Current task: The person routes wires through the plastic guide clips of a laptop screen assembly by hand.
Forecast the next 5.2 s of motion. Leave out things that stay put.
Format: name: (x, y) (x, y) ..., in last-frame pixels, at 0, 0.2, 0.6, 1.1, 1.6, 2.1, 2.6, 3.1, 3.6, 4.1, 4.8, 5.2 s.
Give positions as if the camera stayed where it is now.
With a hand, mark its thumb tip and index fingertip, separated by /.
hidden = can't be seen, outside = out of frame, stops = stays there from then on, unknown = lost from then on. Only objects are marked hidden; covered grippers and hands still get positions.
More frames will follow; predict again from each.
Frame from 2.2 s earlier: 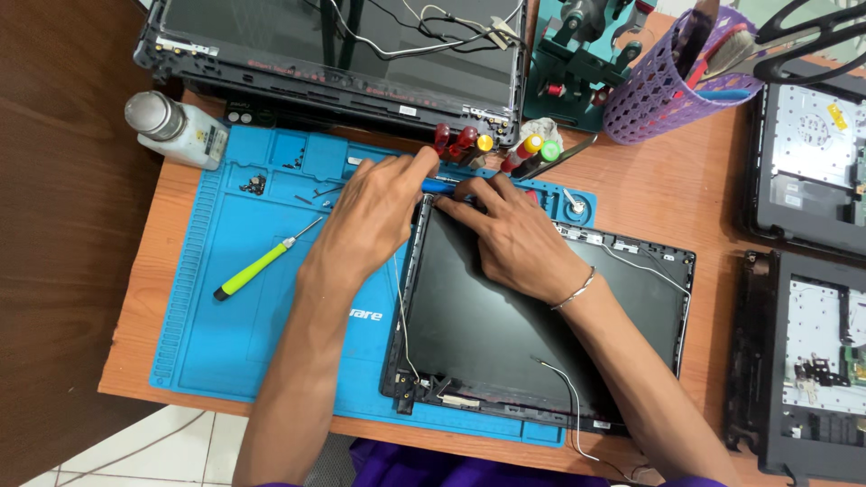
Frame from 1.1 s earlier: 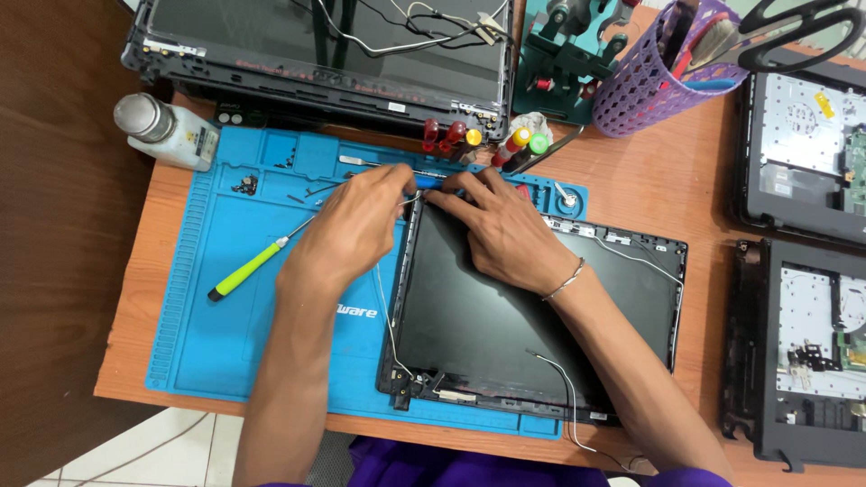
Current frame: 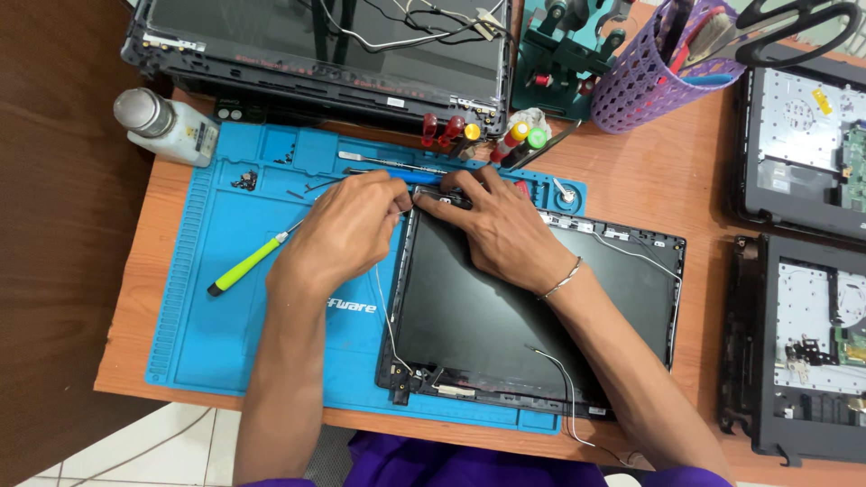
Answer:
thin white antenna wire: (383, 298) (384, 296) (390, 297) (381, 301) (379, 313) (389, 318) (392, 318) (388, 322) (384, 336) (391, 344) (389, 349) (393, 357)
left hand: (390, 209)/(397, 205) (390, 211)/(394, 207) (401, 214)/(407, 213) (393, 216)/(400, 214) (390, 234)/(400, 228) (384, 252)/(405, 235) (394, 239)/(393, 220) (403, 245)/(403, 228) (397, 258)/(398, 246) (391, 276)/(403, 256) (389, 282)/(393, 267) (394, 290)/(398, 275)
right hand: (474, 232)/(422, 197) (474, 231)/(420, 197) (472, 233)/(423, 200) (474, 234)/(419, 200) (477, 243)/(416, 207) (475, 245)/(417, 218) (473, 250)/(414, 223) (470, 255)/(411, 226) (471, 263)/(415, 226) (468, 262)/(411, 235) (466, 274)/(410, 240) (459, 275)/(409, 252)

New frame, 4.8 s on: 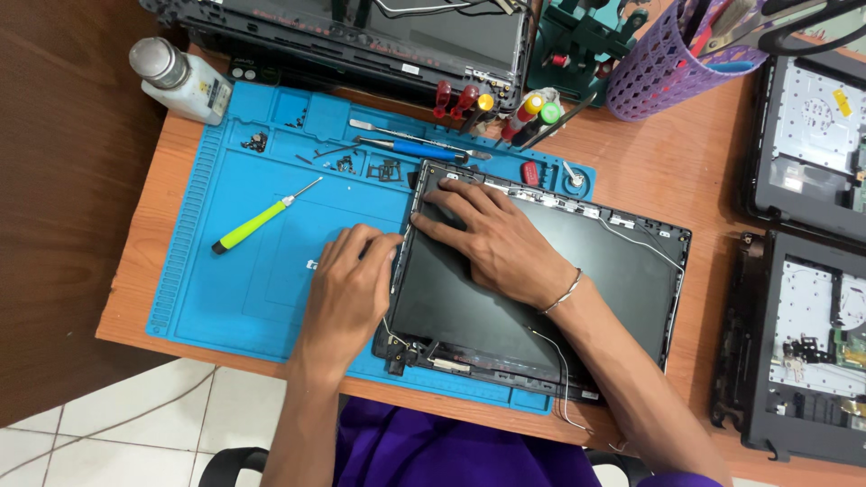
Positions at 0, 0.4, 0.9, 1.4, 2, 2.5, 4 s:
left hand: (391, 256)/(396, 240) (395, 264)/(401, 249) (395, 269)/(398, 255) (390, 274)/(393, 259) (384, 292)/(399, 268) (387, 286)/(393, 269) (383, 315)/(390, 291)
right hand: (468, 254)/(415, 215) (461, 255)/(413, 227) (463, 265)/(414, 237) (464, 270)/(408, 244) (464, 278)/(408, 255) (462, 285)/(408, 255) (458, 296)/(403, 270)

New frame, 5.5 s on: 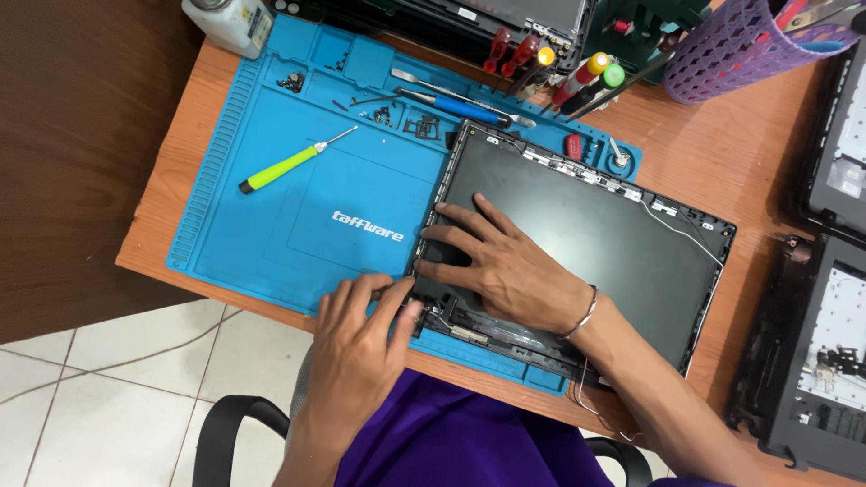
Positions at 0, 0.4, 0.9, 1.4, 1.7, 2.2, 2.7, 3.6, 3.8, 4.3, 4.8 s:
left hand: (416, 310)/(407, 284) (433, 335)/(420, 317) (410, 312)/(404, 295) (411, 304)/(404, 285) (406, 303)/(398, 288) (405, 298)/(400, 291) (404, 293)/(398, 292) (405, 302)/(393, 297) (403, 295)/(392, 299) (402, 297)/(391, 301) (403, 297)/(399, 295)
right hand: (470, 290)/(415, 268) (475, 290)/(414, 270) (476, 288)/(414, 270) (482, 287)/(417, 269) (481, 287)/(417, 268) (484, 290)/(419, 265) (484, 289)/(420, 265) (481, 286)/(423, 252) (479, 286)/(424, 251) (475, 291)/(418, 262) (471, 292)/(414, 265)

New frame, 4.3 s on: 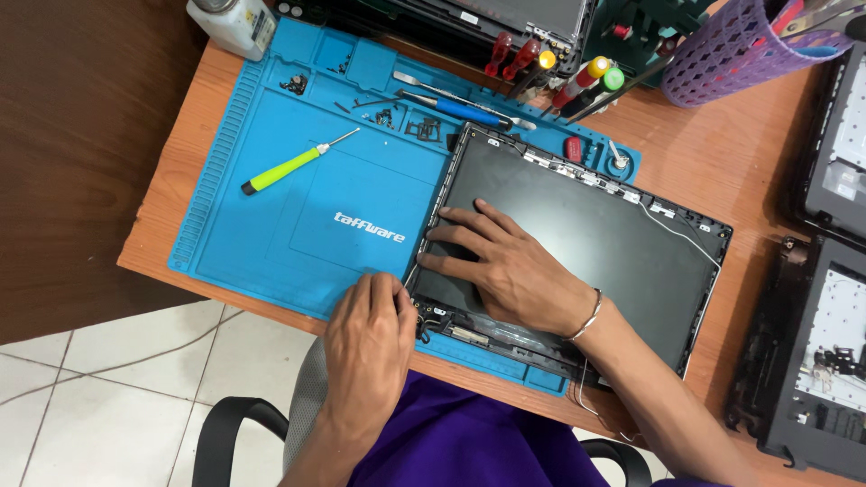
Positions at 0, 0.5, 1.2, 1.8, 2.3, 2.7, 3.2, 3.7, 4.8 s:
thin white antenna wire: (411, 292) (413, 301) (416, 299) (413, 302) (412, 302) (412, 305) (415, 309) (411, 305) (411, 299)
left hand: (405, 295)/(394, 298) (406, 294)/(402, 292) (405, 298)/(409, 279) (404, 293)/(403, 284) (400, 292)/(399, 284) (403, 299)/(403, 288) (400, 317)/(407, 290) (404, 296)/(389, 278) (409, 304)/(393, 267)
right hand: (478, 289)/(421, 259) (473, 290)/(418, 263) (468, 288)/(420, 263) (469, 288)/(420, 266) (475, 293)/(422, 268) (469, 294)/(416, 276) (472, 297)/(415, 280) (475, 298)/(414, 282) (474, 302)/(412, 286)

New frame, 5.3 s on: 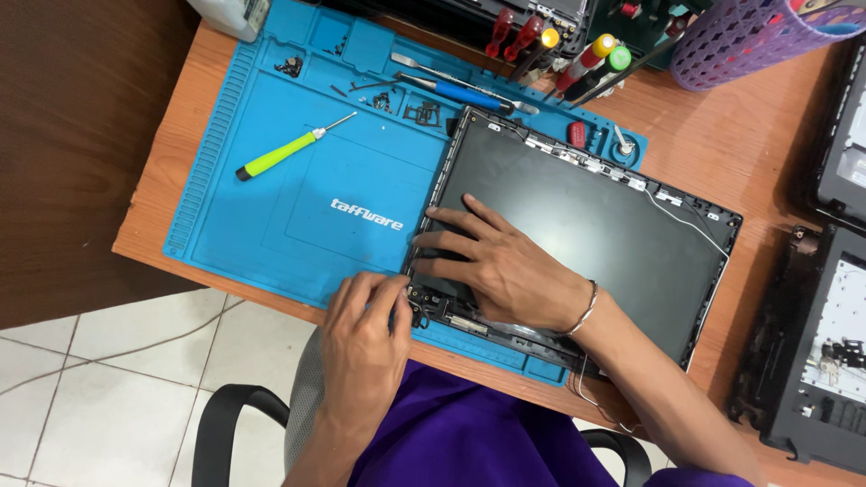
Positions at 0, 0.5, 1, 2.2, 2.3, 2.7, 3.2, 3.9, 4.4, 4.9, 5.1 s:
left hand: (404, 296)/(402, 281) (405, 302)/(404, 286) (389, 314)/(386, 296) (377, 319)/(402, 292) (375, 319)/(400, 292) (370, 314)/(395, 290) (364, 316)/(400, 295) (362, 321)/(399, 295) (363, 318)/(397, 290) (375, 317)/(399, 290) (373, 314)/(401, 289)
right hand: (472, 286)/(419, 270) (473, 292)/(414, 271) (479, 286)/(412, 268) (450, 323)/(451, 312) (450, 332)/(444, 310) (443, 342)/(438, 332) (447, 353)/(440, 337) (439, 338)/(447, 330) (442, 320)/(446, 308) (445, 303)/(456, 297) (451, 316)/(459, 309)

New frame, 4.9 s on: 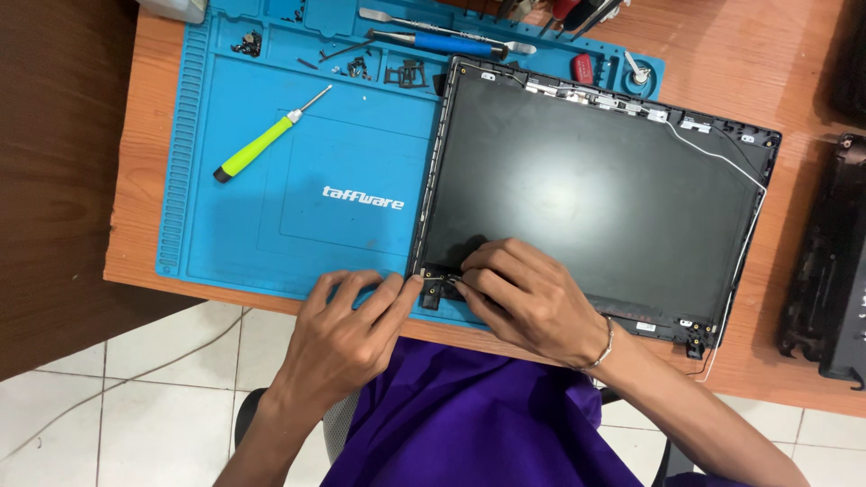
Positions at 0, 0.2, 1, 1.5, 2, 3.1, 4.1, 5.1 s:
thin white antenna wire: (433, 279) (435, 280) (442, 291) stops
left hand: (389, 309)/(410, 279) (387, 307)/(412, 278) (390, 304)/(422, 282) (373, 319)/(403, 288) (382, 318)/(416, 284) (379, 319)/(421, 283) (394, 336)/(433, 296) (402, 342)/(432, 307)
right hand: (461, 288)/(471, 281) (468, 301)/(476, 293) (452, 347)/(451, 333) (454, 353)/(457, 339) (456, 354)/(459, 341) (447, 357)/(447, 348) (467, 343)/(454, 321) (467, 336)/(458, 305)

